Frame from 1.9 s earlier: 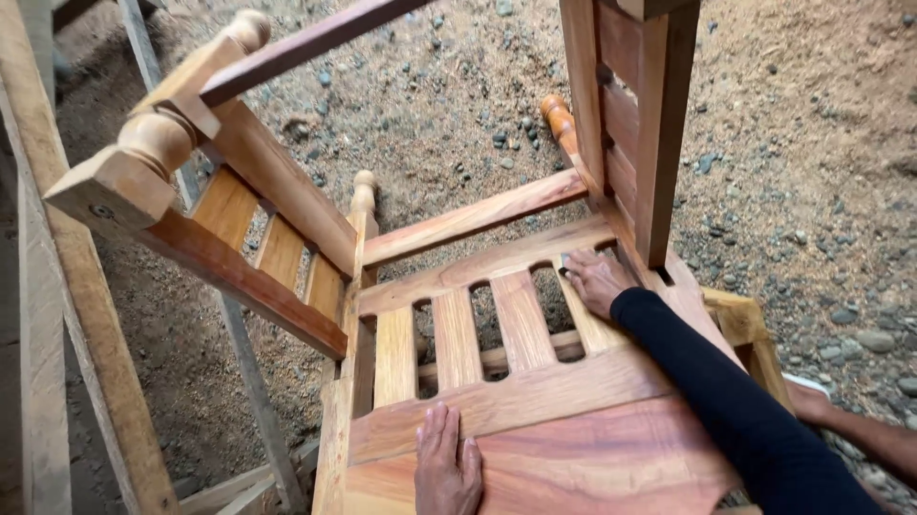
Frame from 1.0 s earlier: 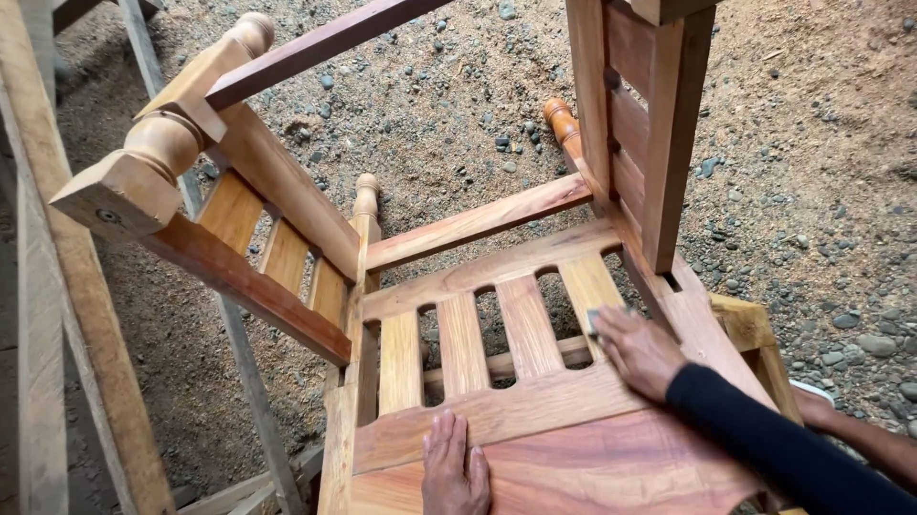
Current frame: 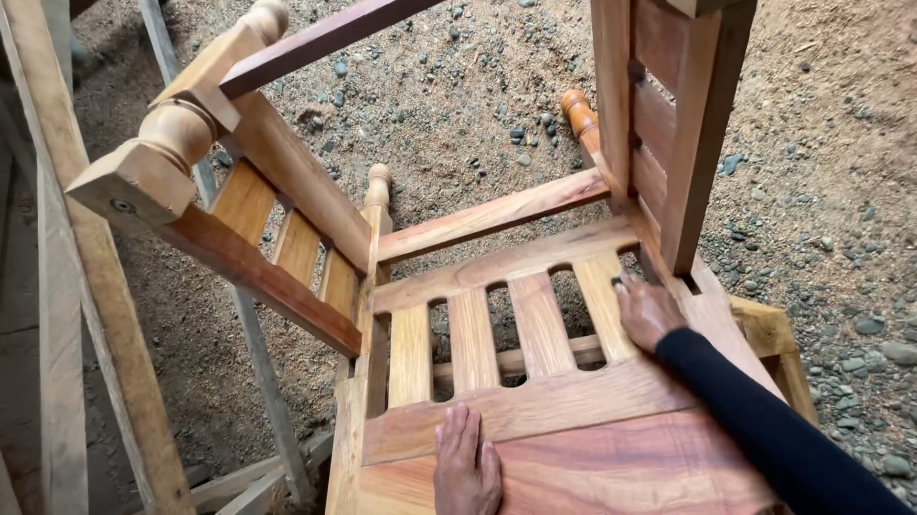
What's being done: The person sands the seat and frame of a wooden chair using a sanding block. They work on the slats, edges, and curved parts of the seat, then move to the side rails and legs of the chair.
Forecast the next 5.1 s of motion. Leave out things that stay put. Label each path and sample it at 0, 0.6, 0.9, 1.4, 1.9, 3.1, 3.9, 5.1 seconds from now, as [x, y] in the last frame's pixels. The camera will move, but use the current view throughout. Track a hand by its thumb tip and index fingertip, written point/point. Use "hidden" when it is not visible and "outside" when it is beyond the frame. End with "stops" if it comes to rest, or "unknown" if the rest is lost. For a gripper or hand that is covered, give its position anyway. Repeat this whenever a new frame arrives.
dark sanding block: [622, 285] [546, 313] [535, 330] [533, 344] [530, 365] [513, 295] [553, 356] [564, 384]
left hand: [486, 443]/[472, 411] [486, 440]/[473, 408] [488, 442]/[475, 410] [490, 442]/[478, 409] [491, 441]/[480, 409] [487, 441]/[477, 411] [490, 442]/[480, 410] [515, 436]/[503, 401]
right hand: [622, 287]/[622, 290] [547, 339]/[549, 314] [536, 346]/[535, 317] [537, 361]/[531, 332] [540, 381]/[527, 349] [516, 322]/[508, 300] [548, 376]/[531, 347] [573, 373]/[556, 371]

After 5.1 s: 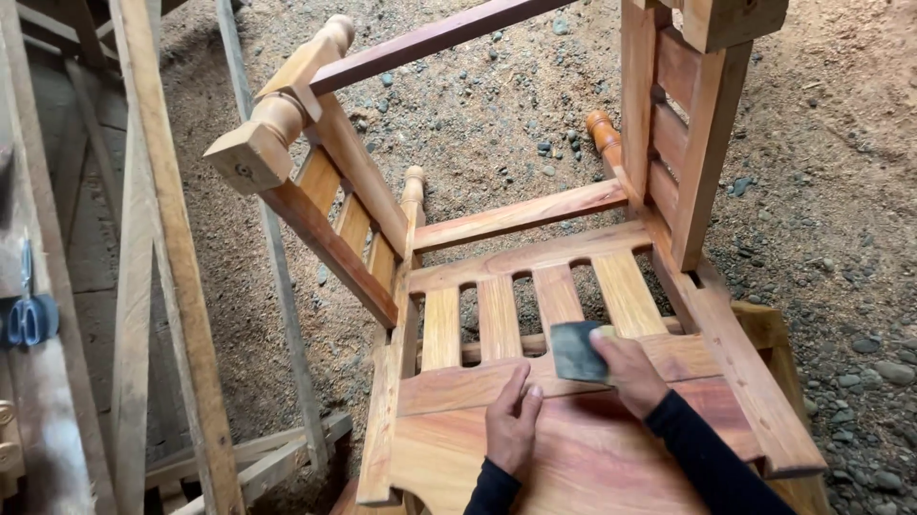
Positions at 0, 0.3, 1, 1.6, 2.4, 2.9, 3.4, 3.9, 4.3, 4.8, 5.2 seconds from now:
dark sanding block: [579, 351] [558, 359] [494, 280] [501, 272] [493, 292] [499, 292] [496, 280] [504, 277] [505, 275] [505, 254] [610, 250]
left hand: [535, 386]/[525, 361] [554, 375]/[549, 345] [512, 293]/[505, 283] [515, 294]/[514, 279] [523, 299]/[519, 294] [511, 304]/[507, 291] [506, 297]/[506, 283] [505, 299]/[506, 284] [506, 291]/[507, 276] [510, 261]/[515, 248] [614, 258]/[619, 236]
right hand: [588, 340]/[572, 341] [582, 376]/[566, 365] [739, 390]/[786, 377] [736, 388]/[787, 371] [739, 385]/[785, 369] [735, 389]/[779, 379] [735, 392]/[787, 380] [739, 394]/[779, 395] [736, 392]/[779, 399] [732, 390]/[780, 393] [731, 391]/[781, 388]

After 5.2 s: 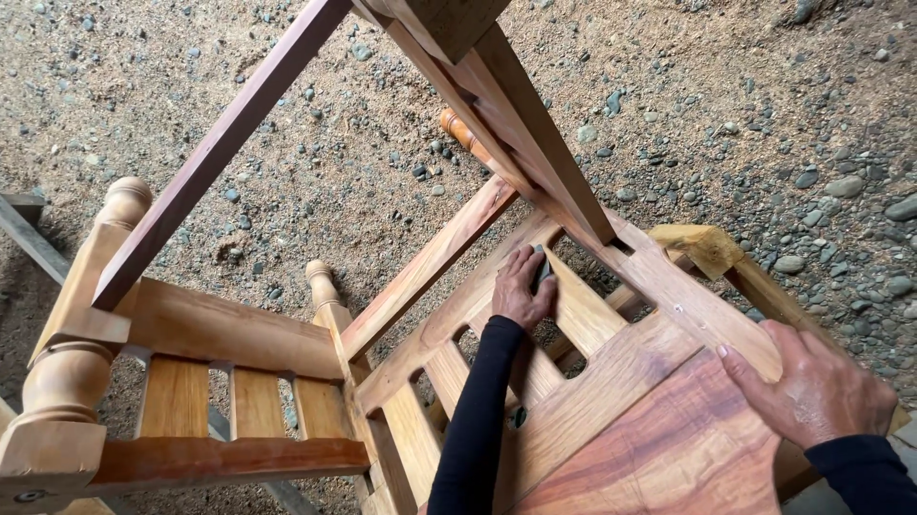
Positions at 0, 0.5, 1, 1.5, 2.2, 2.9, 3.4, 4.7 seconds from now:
dark sanding block: [537, 267] [528, 284] [536, 263] [531, 259] [535, 250] [539, 246] [549, 249] [558, 250]
left hand: [546, 274]/[538, 248] [549, 274]/[519, 250] [540, 233]/[524, 227] [536, 258]/[530, 239] [547, 246]/[532, 239] [551, 235]/[541, 232] [549, 235]/[541, 232] [572, 231]/[556, 219]
right hand: [732, 359]/[774, 324] [733, 358]/[773, 327] [734, 360]/[776, 326] [738, 363]/[777, 324] [738, 363]/[786, 327] [738, 360]/[784, 326] [736, 362]/[786, 327] [741, 383]/[777, 340]

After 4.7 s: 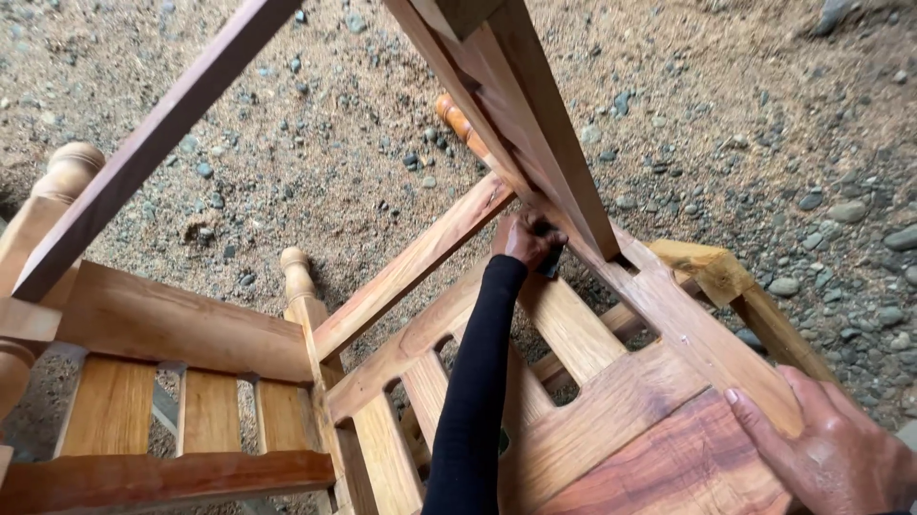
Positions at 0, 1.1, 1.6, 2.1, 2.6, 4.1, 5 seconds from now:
dark sanding block: [547, 255] [558, 260] [570, 269] [543, 242] [585, 265] [564, 250] [563, 259]
left hand: [564, 236]/[547, 221] [555, 240]/[564, 228] [577, 248]/[569, 230] [537, 250]/[530, 239] [593, 273]/[570, 260] [572, 253]/[559, 232] [583, 260]/[568, 244]
right hand: [736, 415]/[778, 371] [737, 417]/[769, 370] [741, 396]/[794, 354] [727, 394]/[764, 346] [724, 407]/[737, 347] [737, 402]/[743, 354] [730, 399]/[738, 351]

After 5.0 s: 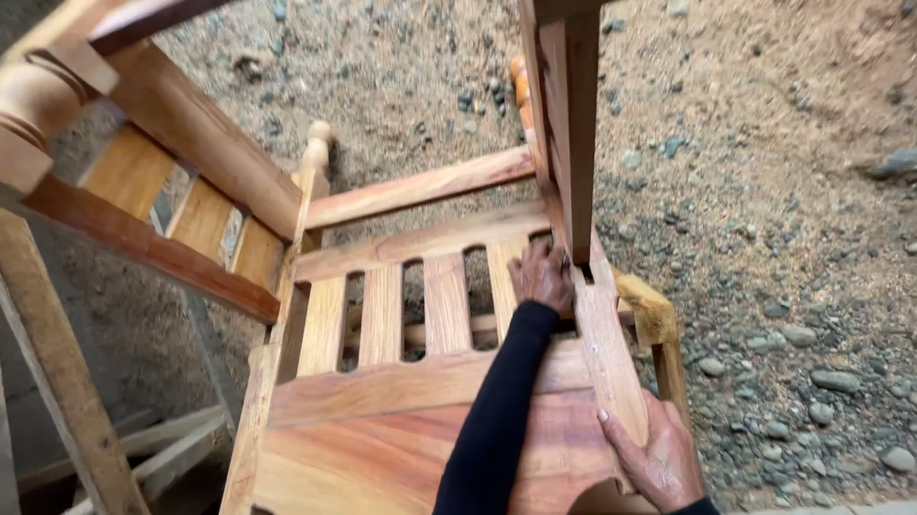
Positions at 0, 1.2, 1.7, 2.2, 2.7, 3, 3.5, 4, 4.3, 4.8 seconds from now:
dark sanding block: [552, 262] [551, 251] [556, 274] [557, 255] [559, 252] [554, 255] [557, 312] [554, 334] [559, 329] [558, 340]
left hand: [567, 271]/[563, 253] [564, 258]/[560, 246] [569, 280]/[568, 259] [571, 272]/[571, 256] [562, 263]/[565, 246] [568, 273]/[567, 257] [563, 327]/[563, 299] [592, 354]/[584, 334] [592, 347]/[586, 320] [595, 350]/[586, 329]
right hand: [606, 421]/[635, 395] [627, 414]/[642, 394] [637, 408]/[640, 389] [640, 412]/[643, 395] [640, 415]/[643, 397] [639, 413]/[640, 396] [634, 404]/[634, 394] [635, 405]/[641, 390] stops

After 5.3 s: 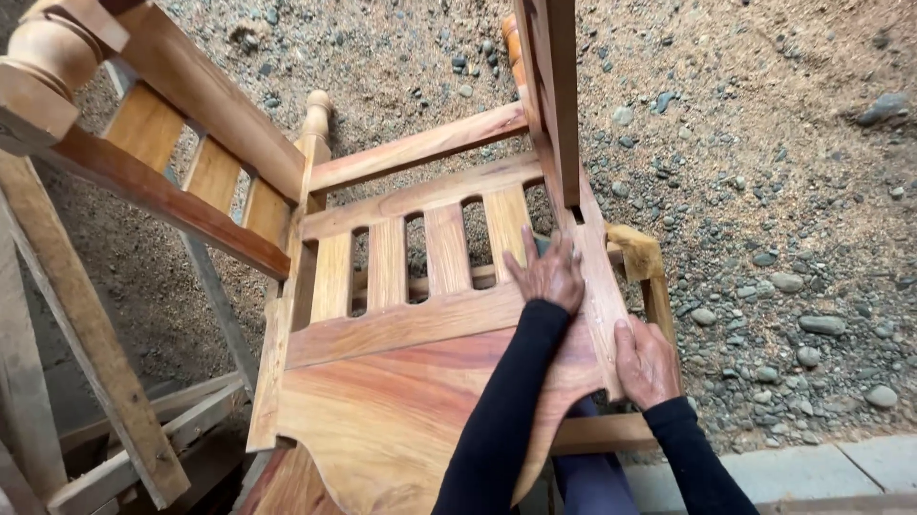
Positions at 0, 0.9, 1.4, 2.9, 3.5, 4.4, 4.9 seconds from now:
dark sanding block: [543, 248] [548, 258] [543, 264] [536, 255] [543, 270] [549, 280] [537, 253]
left hand: [578, 265]/[572, 249] [580, 269]/[568, 247] [571, 291]/[570, 271] [567, 278]/[564, 263] [574, 284]/[567, 266] [587, 283]/[567, 267] [572, 262]/[553, 241]
right hand: [623, 326]/[624, 325] [623, 324]/[622, 323] [630, 322]/[625, 342] [674, 344]/[654, 337] [677, 337]/[656, 332] [641, 320]/[630, 308] [641, 325]/[627, 317]

